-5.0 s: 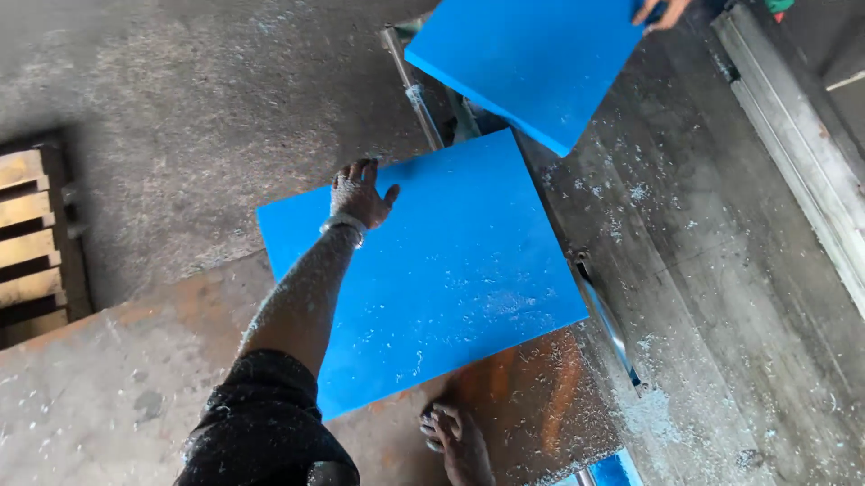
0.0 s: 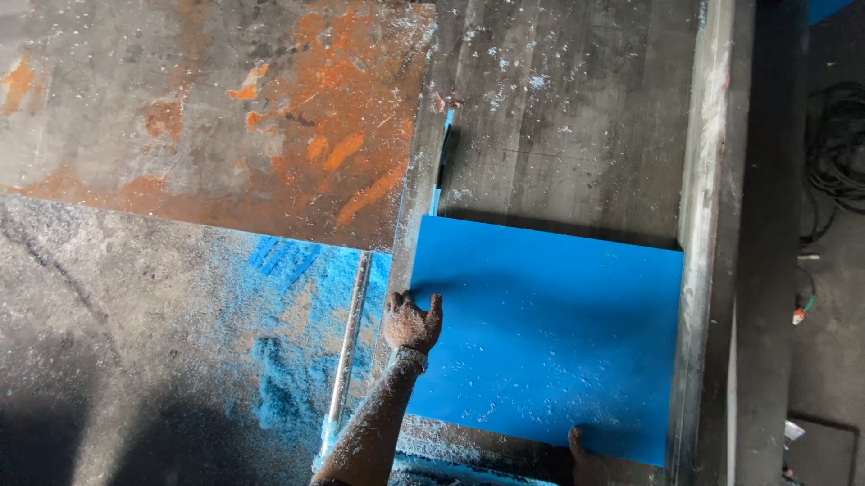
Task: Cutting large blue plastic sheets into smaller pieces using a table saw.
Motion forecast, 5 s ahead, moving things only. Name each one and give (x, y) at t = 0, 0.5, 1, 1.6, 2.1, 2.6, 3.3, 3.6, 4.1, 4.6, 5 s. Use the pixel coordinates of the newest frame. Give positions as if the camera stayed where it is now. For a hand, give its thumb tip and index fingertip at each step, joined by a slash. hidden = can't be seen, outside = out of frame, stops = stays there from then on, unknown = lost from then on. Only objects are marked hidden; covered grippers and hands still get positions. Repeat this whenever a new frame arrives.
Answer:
blue plastic sheet: (543, 337) (545, 324) (554, 330) (557, 325) (561, 319) (561, 309) (564, 300) (559, 294) (564, 284) (570, 264) (566, 241)
left hand: (434, 295)/(404, 291) (474, 386)/(461, 332) (522, 417)/(528, 361) (520, 397)/(527, 350) (522, 399)/(532, 344) (528, 388)/(536, 338) (528, 378)/(535, 330) (532, 387)/(530, 327) (534, 376)/(531, 317) (544, 362)/(541, 299) (544, 343)/(545, 274)
right hand: (571, 470)/(567, 444) (546, 440)/(563, 435) (558, 422)/(578, 366) (556, 416)/(576, 358) (562, 413)/(580, 351) (564, 403)/(580, 342) (565, 398)/(581, 335) (558, 393)/(576, 333) (559, 386)/(577, 325) (569, 369)/(586, 304) (571, 344)/(587, 281)

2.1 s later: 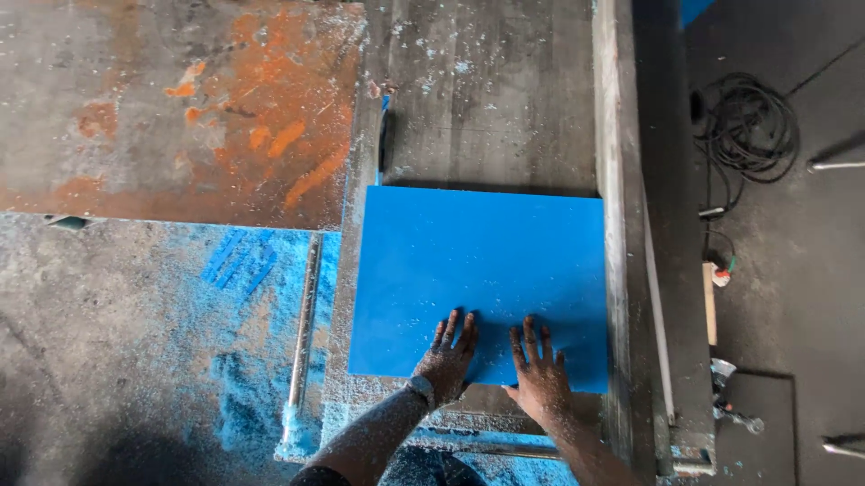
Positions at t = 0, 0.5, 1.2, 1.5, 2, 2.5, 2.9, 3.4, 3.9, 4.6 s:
blue plastic sheet: (481, 288) (481, 280) (481, 269) (474, 263) (476, 252) (479, 233) (475, 213) (476, 167) (477, 119) (477, 83)
left hand: (468, 382)/(472, 326) (473, 371)/(475, 320) (471, 360)/(473, 312) (475, 367)/(468, 310) (475, 355)/(467, 299) (482, 341)/(474, 280) (481, 323)/(475, 257) (478, 282)/(478, 215) (482, 243)/(481, 174) (484, 212)/(479, 136)
right hand: (506, 390)/(516, 328) (506, 380)/(515, 319) (506, 374)/(514, 312) (500, 370)/(509, 309) (498, 363)/(509, 301) (506, 344)/(514, 281) (506, 321)/(513, 259) (509, 281)/(519, 221) (510, 235)/(519, 177) (509, 202)/(520, 143)

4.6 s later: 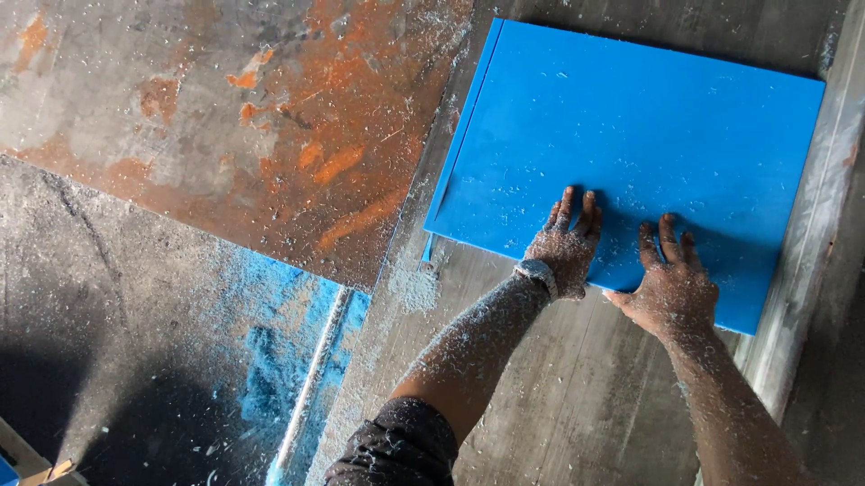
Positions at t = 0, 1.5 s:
blue plastic sheet: (627, 169) (675, 13)
left hand: (573, 300)/(595, 207) (588, 447)/(591, 431)

